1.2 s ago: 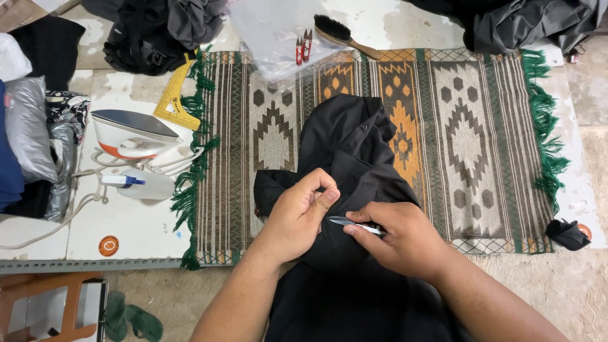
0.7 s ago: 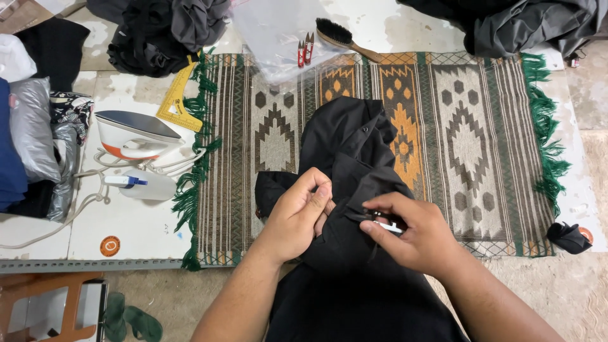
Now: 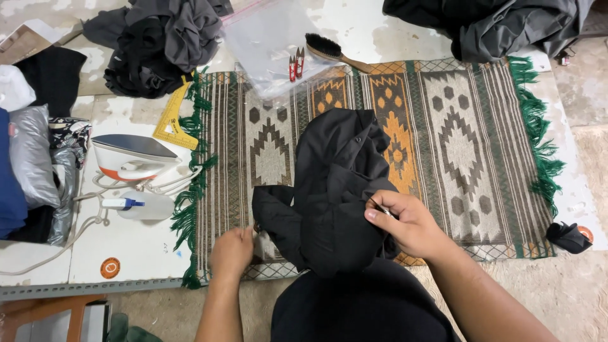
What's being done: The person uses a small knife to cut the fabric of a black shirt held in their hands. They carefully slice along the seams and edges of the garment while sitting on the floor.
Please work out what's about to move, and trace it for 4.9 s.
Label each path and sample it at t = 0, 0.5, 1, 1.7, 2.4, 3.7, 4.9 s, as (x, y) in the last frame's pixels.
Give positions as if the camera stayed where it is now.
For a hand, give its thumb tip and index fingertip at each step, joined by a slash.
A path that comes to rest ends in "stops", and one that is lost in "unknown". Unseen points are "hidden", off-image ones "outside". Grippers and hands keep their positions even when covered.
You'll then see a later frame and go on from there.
white-handled thread snips: (382, 208) (383, 205) (398, 226) (413, 244) (401, 260) (397, 221) (397, 211)
left hand: (248, 229)/(247, 250) (325, 244)/(318, 205) (351, 247)/(349, 234) (365, 255)/(364, 248) (367, 262)/(367, 252) (354, 254)/(353, 235) (325, 213)/(318, 187)
right hand: (366, 211)/(364, 218) (369, 211)/(372, 221) (384, 234)/(386, 242) (409, 253)/(401, 237) (389, 270)/(388, 249) (379, 232)/(374, 223) (367, 233)/(392, 219)

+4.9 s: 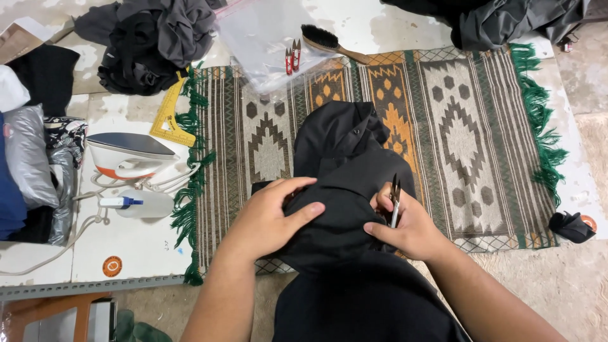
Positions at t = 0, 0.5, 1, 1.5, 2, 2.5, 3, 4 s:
black shirt: (340, 188) (345, 183) (351, 178) (346, 189) (338, 188) (333, 190) (337, 188) (353, 189)
white-handled thread snips: (395, 203) (423, 204) (452, 173) (444, 162) (406, 236) (404, 230) (414, 225) (428, 194)
left hand: (321, 207)/(314, 181) (329, 198)/(328, 217) (305, 214)/(290, 194) (304, 218)/(316, 202) (290, 217)/(309, 199) (285, 209)/(304, 192) (298, 212)/(312, 191) (336, 249)/(344, 248)
right hand: (366, 226)/(390, 212) (387, 217)/(417, 216) (418, 172)/(436, 185) (417, 162)/(438, 173) (356, 250)/(404, 236) (368, 242)/(401, 240) (361, 231)/(406, 237) (374, 217)/(422, 203)

